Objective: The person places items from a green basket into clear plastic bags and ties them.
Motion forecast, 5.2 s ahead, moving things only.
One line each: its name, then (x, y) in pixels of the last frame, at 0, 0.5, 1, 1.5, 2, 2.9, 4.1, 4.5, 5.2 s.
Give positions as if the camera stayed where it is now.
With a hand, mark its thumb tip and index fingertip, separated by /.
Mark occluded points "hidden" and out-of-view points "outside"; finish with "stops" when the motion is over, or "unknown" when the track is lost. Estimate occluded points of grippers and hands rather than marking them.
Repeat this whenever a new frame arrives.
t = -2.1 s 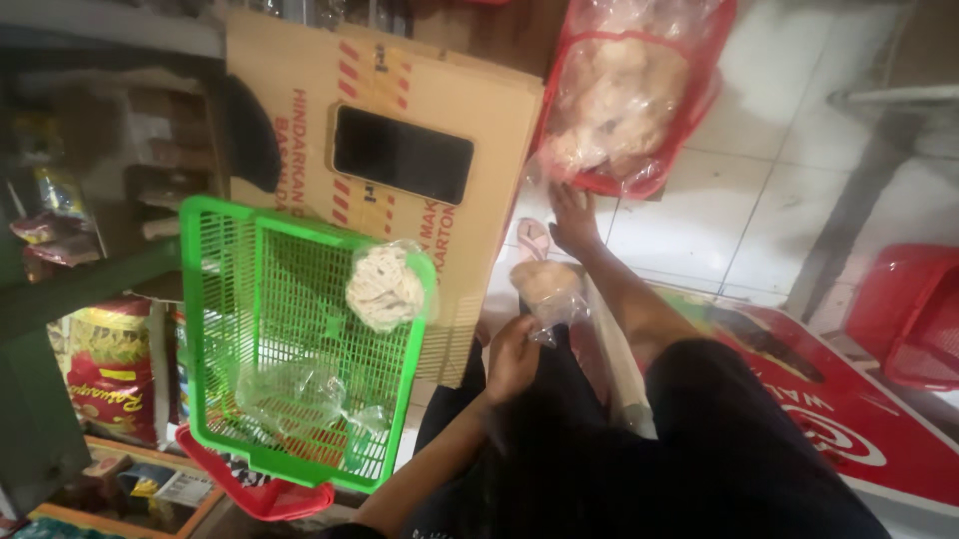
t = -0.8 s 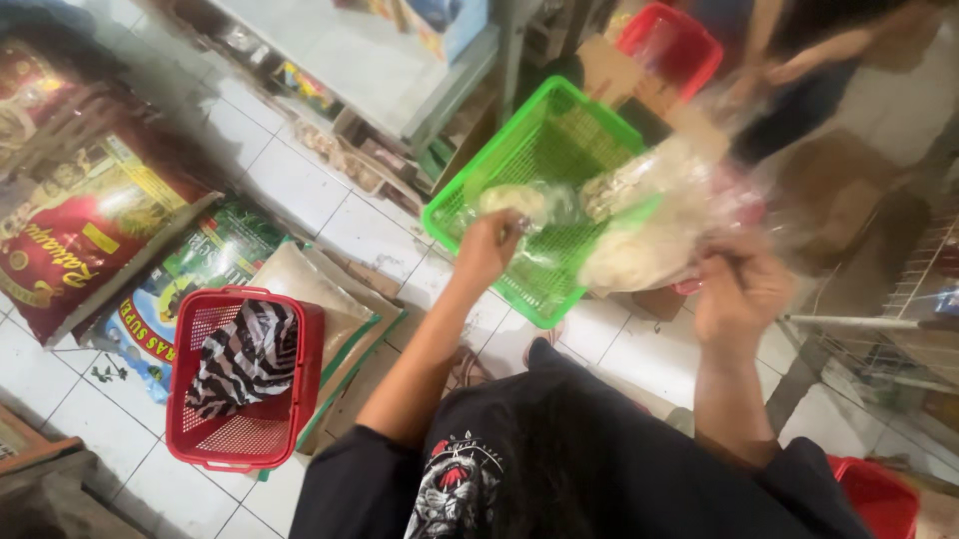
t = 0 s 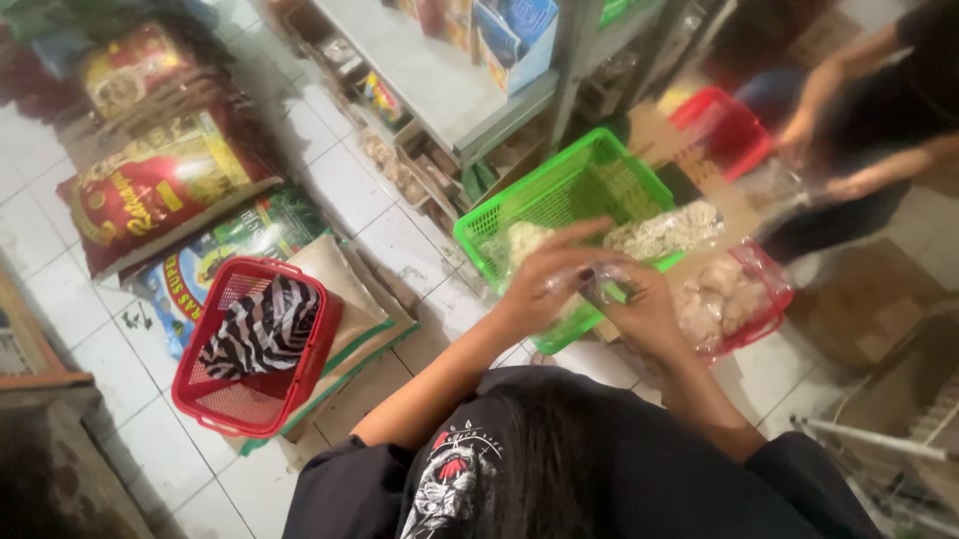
clear bag of round white crackers: (587, 292) (626, 261) (641, 291) (640, 302) (611, 310) (599, 277) (575, 271) (577, 275) (581, 282)
left hand: (588, 274)/(615, 259) (655, 249)/(680, 234) (531, 316)/(520, 270) (506, 311)/(489, 297) (567, 261)/(563, 253) (583, 273)/(574, 272) (561, 258)/(563, 250) (557, 256)/(563, 248) (570, 264)/(573, 256)
right hand: (587, 291)/(582, 273) (596, 285)/(588, 264) (660, 235)/(651, 247) (653, 250)/(657, 271) (603, 274)/(588, 273) (588, 275)/(601, 250) (568, 259)/(583, 233) (566, 269)/(568, 234) (559, 252)/(560, 218)

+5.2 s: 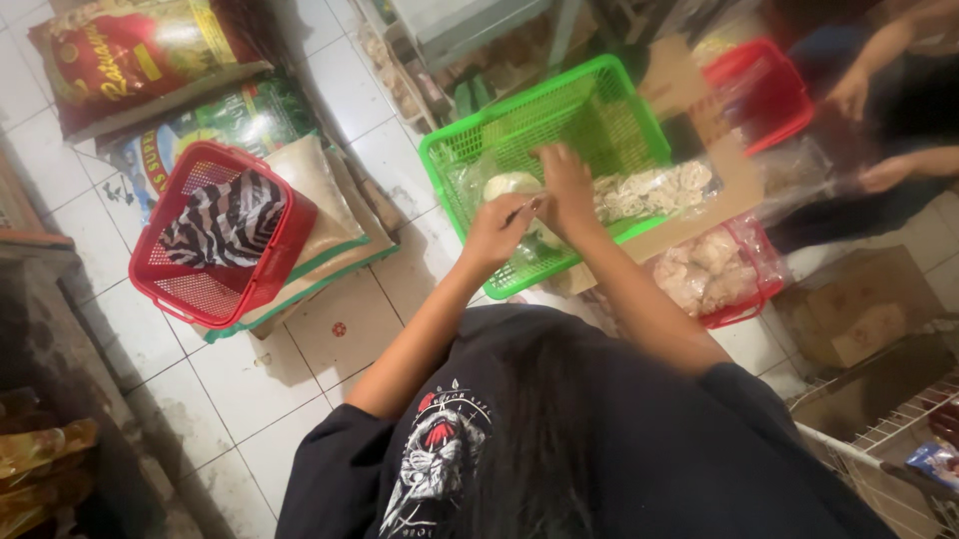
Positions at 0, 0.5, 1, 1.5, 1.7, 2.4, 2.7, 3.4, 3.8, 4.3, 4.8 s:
clear bag of round white crackers: (542, 228) (533, 222) (546, 217) (565, 262) (554, 257) (540, 241) (541, 239) (532, 242) (556, 226) (547, 220) (555, 223)
left hand: (531, 206)/(538, 198) (510, 194)/(522, 190) (518, 201)/(523, 184) (523, 203)/(531, 189) (519, 203)/(527, 193) (509, 222)/(515, 204) (500, 222)/(514, 210) (509, 242)/(498, 213) (571, 288)/(525, 199) (540, 233)/(531, 200) (543, 215)/(529, 196)
right hand: (529, 192)/(535, 153) (553, 247)/(551, 203) (559, 248)/(560, 191) (564, 221)/(542, 236) (565, 220)/(534, 233) (553, 285)/(566, 200) (564, 244)/(549, 238) (539, 240)/(551, 206) (577, 198)/(571, 203) (561, 229)/(575, 194) (561, 244)/(584, 199)

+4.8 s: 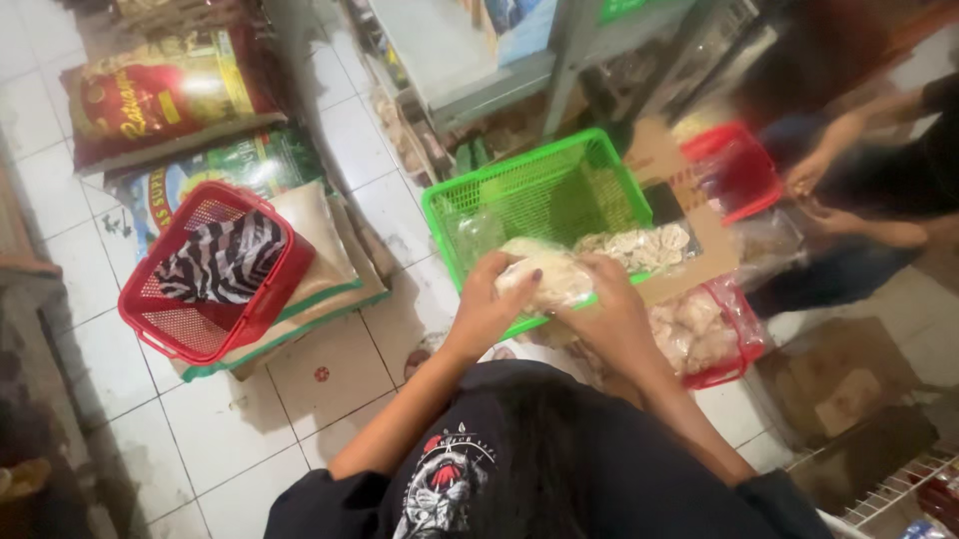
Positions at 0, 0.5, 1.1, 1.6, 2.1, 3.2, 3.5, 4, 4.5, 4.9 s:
small clear bag of pale crackers: hidden hidden (523, 269) (520, 261) (519, 264) (506, 284) (458, 291) (398, 299) (414, 317) (452, 316)
left hand: (534, 267)/(521, 249) (535, 275)/(526, 255) (501, 245)/(517, 245) (498, 229)/(512, 231) (500, 239)/(512, 232) (512, 301)/(516, 255) (465, 295)/(468, 269) (392, 318)/(401, 281) (387, 313)/(406, 285) (400, 318)/(422, 292)
right hand: (551, 296)/(573, 255) (565, 268)/(564, 263) (631, 381)/(624, 346) (674, 476)/(671, 464) (549, 275)/(543, 257) (551, 272)/(532, 257) (472, 266)/(453, 248) (402, 281)/(392, 271) (386, 292)/(389, 250) (471, 302)/(477, 277)

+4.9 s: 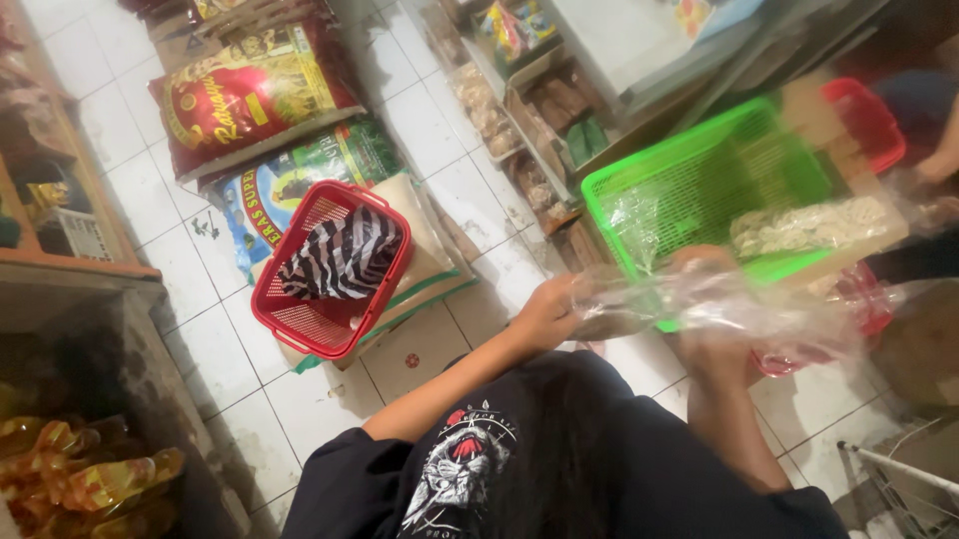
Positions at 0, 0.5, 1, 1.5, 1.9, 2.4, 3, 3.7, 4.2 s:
small clear bag of pale crackers: (644, 307) (645, 338) (642, 374) (792, 407) (854, 376) (832, 325) (805, 315) (805, 315) hidden
empty clear plastic bag: hidden hidden hidden hidden hidden hidden hidden (803, 327) (795, 268)
left hand: (588, 311)/(615, 285) (579, 325)/(591, 311) (617, 362)/(633, 348) (726, 361)/(752, 354) (786, 331)/(805, 331) (888, 332)/(915, 329) (898, 342)/(917, 341) (921, 307)/(942, 285) (799, 243)/(800, 233)
right hand: (677, 292)/(686, 267) (849, 353)/(886, 330) (671, 384)/(679, 359) (814, 426)/(798, 403) (874, 400)/(875, 392) (846, 339)/(849, 341) (773, 338)/(776, 338) (836, 307)/(839, 290) (805, 287)/(796, 284)

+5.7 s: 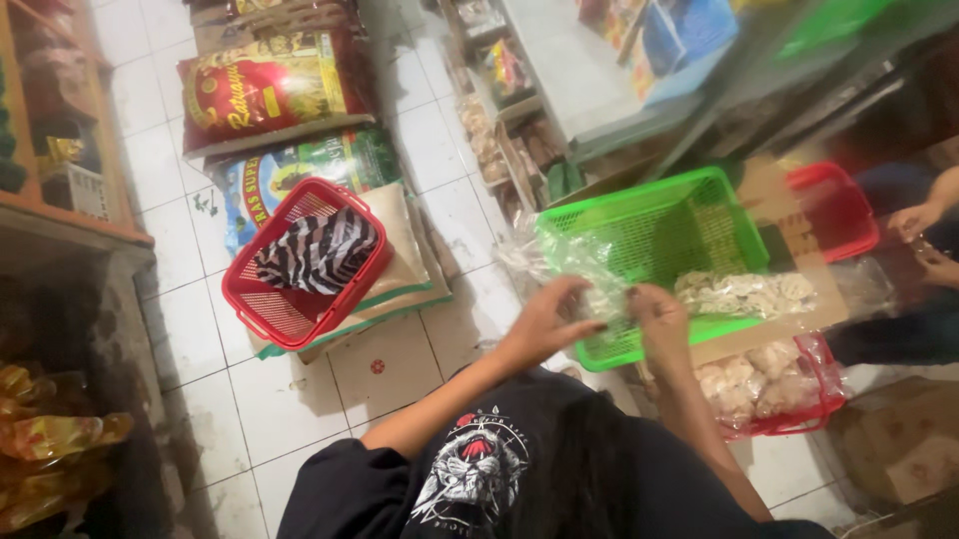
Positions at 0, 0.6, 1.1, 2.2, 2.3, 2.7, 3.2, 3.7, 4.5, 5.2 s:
empty clear plastic bag: (566, 269) (514, 291) (499, 302) (505, 306) (504, 313) (515, 335) (505, 333) (527, 351) (581, 317) (638, 320)
left hand: (597, 324)/(582, 283) (511, 303)/(517, 304) (501, 330)/(502, 314) (485, 316)/(496, 304) (481, 314)/(494, 304) (497, 332)/(508, 323) (495, 331)/(490, 316) (509, 371)/(520, 357) (565, 326)/(572, 311) (626, 327)/(631, 317)
right hand: (635, 294)/(626, 298) (554, 328)/(568, 337) (541, 317)/(530, 313) (529, 319)/(528, 313) (525, 332)/(525, 316) (530, 321)/(525, 321) (507, 350)/(513, 327) (543, 337)/(548, 318) (717, 327)/(778, 321) (783, 290)/(790, 282)

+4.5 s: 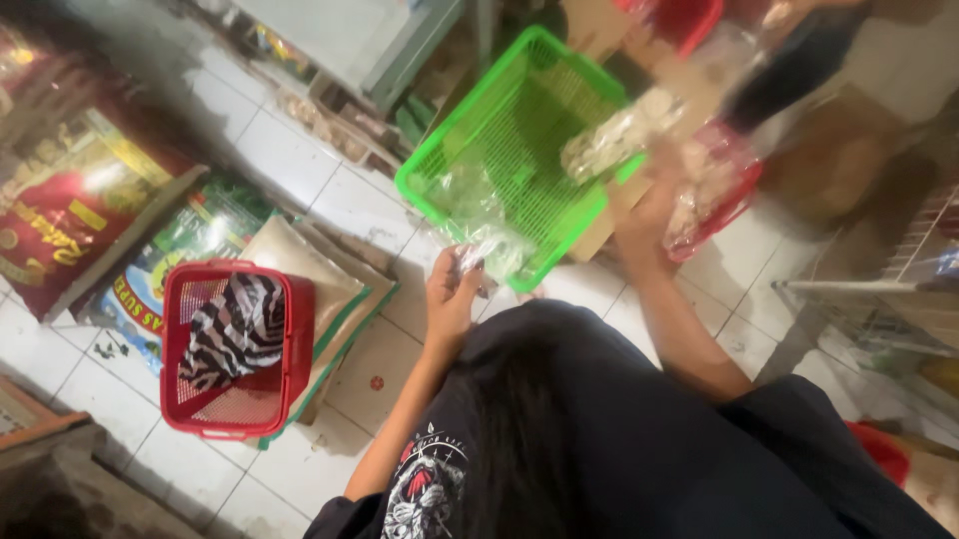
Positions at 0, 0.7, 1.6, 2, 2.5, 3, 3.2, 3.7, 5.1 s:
long clear bag of curly crackers: (622, 135) (608, 140) (575, 144) (569, 138) (578, 143) (582, 220) (582, 221) (582, 221) (566, 227)
empty clear plastic bag: (487, 252) (539, 221) (531, 214) (525, 203) (513, 189) (493, 174) (499, 173) (506, 178) (513, 187)
left hand: (478, 269)/(476, 250) (532, 234)/(531, 221) (525, 225)/(523, 214) (532, 214)/(519, 200) (515, 198)/(507, 192) (516, 172)/(513, 157) (530, 178)/(531, 162) (536, 185)/(533, 166) (537, 188)/(534, 170)
right hand: (609, 183)/(654, 146) (650, 110)/(652, 98) (566, 152)/(572, 120) (559, 147)/(571, 103) (582, 127)/(587, 78) (545, 179)/(522, 157) (545, 180)/(522, 162) (563, 194)/(545, 163) (581, 174)/(574, 156)

